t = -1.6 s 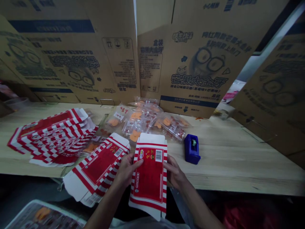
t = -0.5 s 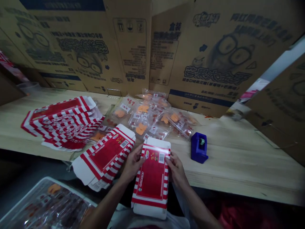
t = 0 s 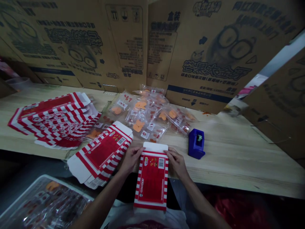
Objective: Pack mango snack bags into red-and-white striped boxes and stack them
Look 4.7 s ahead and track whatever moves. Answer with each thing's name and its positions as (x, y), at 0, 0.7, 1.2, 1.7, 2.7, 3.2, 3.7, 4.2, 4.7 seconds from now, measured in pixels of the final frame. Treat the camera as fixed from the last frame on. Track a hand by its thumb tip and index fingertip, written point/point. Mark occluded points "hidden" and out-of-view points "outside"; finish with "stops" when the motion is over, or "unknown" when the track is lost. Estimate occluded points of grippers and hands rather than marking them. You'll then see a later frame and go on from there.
red-and-white striped box: (152, 178) (153, 179) (155, 179) (154, 182) (154, 184) (154, 182) (156, 181) (143, 174) (142, 181)
left hand: (145, 149)/(147, 150) (147, 151)/(149, 153) (149, 149)/(148, 152) (149, 157)/(150, 156) (148, 156)/(149, 158) (149, 158)/(149, 157) (154, 157)/(153, 153) (158, 148)/(158, 147) (159, 156)/(159, 155)
right hand: (167, 153)/(165, 151) (166, 154)/(163, 155) (166, 152)/(167, 152) (166, 158)/(167, 159) (163, 157)/(164, 159) (196, 151)/(196, 148) (203, 155)/(200, 155) (188, 156)/(187, 159) (158, 162)/(161, 158)

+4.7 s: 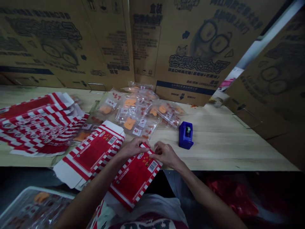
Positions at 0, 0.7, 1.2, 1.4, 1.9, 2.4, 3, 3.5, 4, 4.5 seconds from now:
red-and-white striped box: (135, 176) (143, 160) (149, 169) (149, 169) (144, 166) (144, 160) (144, 161) (143, 162) (148, 160) (146, 180)
clear mango snack bag: (138, 127) (138, 127) (138, 127) (137, 127) (167, 129) (189, 169) (182, 160) (169, 162) hidden hidden
left hand: (150, 150)/(150, 150) (125, 142)/(124, 139) (144, 194)/(148, 155) (148, 189)/(149, 155) (141, 183)/(145, 154) (142, 173)/(147, 149) (141, 178)/(147, 151) (141, 179)/(147, 151) (150, 167)/(139, 144) (142, 166)/(140, 151)
right hand: (150, 156)/(153, 152) (156, 149)/(150, 143) (143, 142)/(145, 141) (136, 118)/(136, 120) (176, 120)/(174, 113) (185, 150)/(178, 144) (165, 155)/(159, 153) (174, 162)/(172, 157) (162, 158)/(169, 158) (157, 159)/(157, 153)

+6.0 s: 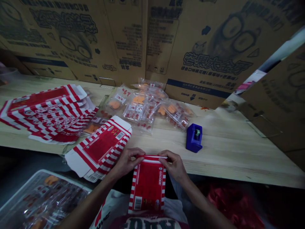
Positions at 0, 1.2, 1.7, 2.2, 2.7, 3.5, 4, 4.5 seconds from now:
red-and-white striped box: (148, 184) (153, 180) (155, 187) (155, 191) (157, 190) (196, 132) (245, 144) (245, 144)
left hand: (144, 158)/(145, 158) (150, 154)/(149, 155) (156, 158)/(154, 156) (158, 161)/(156, 160) (158, 165)/(157, 159) (165, 169)/(165, 137) (114, 150)/(106, 129) (112, 150)/(105, 128)

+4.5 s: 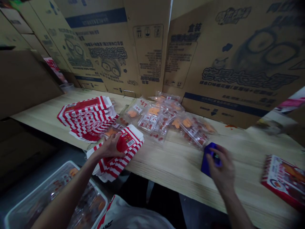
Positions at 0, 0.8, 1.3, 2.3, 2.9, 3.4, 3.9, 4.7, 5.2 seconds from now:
red-and-white striped box: (116, 147) (111, 145) (156, 152) (157, 183) (159, 185) (161, 186) (159, 186) (160, 189) (161, 192)
left hand: (123, 154)/(121, 133) (124, 154)/(118, 130) (161, 169)/(154, 137) (152, 160)/(152, 148) (156, 155)/(158, 152) (159, 152)/(151, 158) (156, 158)/(156, 157) (156, 162)/(156, 162) (155, 163)/(156, 163)

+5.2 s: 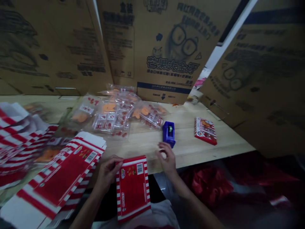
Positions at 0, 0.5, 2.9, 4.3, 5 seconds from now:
red-and-white striped box: (133, 188) (133, 179) (140, 168) (130, 168) (130, 167)
clear mango snack bag: (151, 116) (151, 116) hidden (170, 163) hidden
left hand: (123, 163)/(124, 163) (124, 153)/(124, 149) (135, 187)/(147, 155) (132, 185)/(136, 156) (133, 184)/(136, 155)
right hand: (159, 150)/(160, 146) (173, 140)/(171, 139) unknown

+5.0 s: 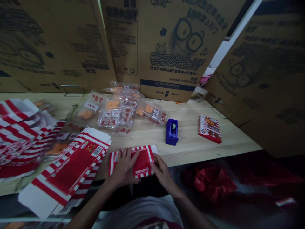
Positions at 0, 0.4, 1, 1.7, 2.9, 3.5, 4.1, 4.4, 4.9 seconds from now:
red-and-white striped box: (133, 162) (135, 156) (136, 182) (133, 189) (132, 187) (135, 186) (136, 185) (137, 187) (139, 189)
left hand: (136, 179)/(139, 151) (142, 167)/(126, 144) (131, 169)/(129, 160) (125, 164)/(124, 166) (123, 165)/(126, 167) (129, 160)/(128, 162) (132, 159)/(131, 161) (134, 159)/(133, 162) (138, 160)/(137, 162)
right hand: (152, 162)/(152, 153) (152, 163)/(161, 161) (146, 160)/(145, 158) (141, 160)/(143, 161) (141, 161)/(139, 161) (175, 139)/(175, 138) (174, 141)/(173, 143) (174, 142)/(173, 145) (152, 153)/(155, 155)

